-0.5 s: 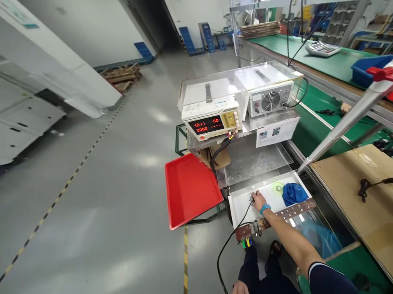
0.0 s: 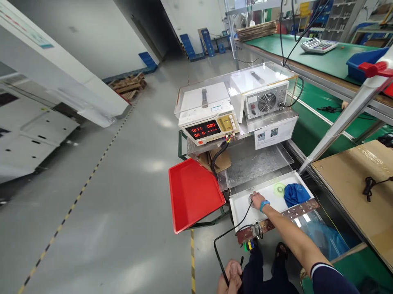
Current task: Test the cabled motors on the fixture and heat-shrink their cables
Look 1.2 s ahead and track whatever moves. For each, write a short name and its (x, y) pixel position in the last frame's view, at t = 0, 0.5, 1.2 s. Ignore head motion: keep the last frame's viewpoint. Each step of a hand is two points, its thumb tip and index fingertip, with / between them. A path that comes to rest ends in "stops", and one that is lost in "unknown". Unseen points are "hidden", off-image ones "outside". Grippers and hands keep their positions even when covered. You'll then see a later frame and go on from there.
right hand: (246, 202)/(249, 198) (250, 218)/(248, 228) (299, 236)/(303, 256)

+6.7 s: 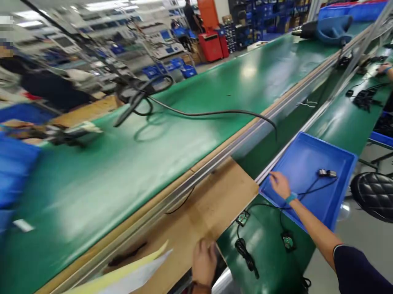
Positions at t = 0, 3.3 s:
small motor with black cable: (322, 172) outside
left hand: (221, 243)/(220, 241) outside
right hand: (271, 176)/(268, 173) outside

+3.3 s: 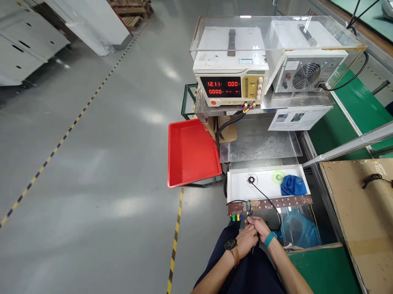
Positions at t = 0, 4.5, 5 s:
small motor with black cable: (252, 180) (375, 194) (375, 194)
left hand: (257, 239)/(259, 240) (360, 246)/(354, 243) outside
right hand: (246, 217)/(247, 223) outside outside

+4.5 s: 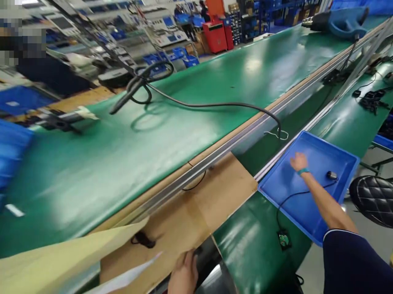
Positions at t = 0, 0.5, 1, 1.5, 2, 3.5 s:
small motor with black cable: (332, 176) (320, 175) outside outside outside outside
left hand: (194, 255)/(197, 251) (282, 274)/(281, 275) (291, 286)/(284, 275) outside outside unknown
right hand: (291, 161)/(294, 158) (316, 173)/(318, 171) outside outside outside outside

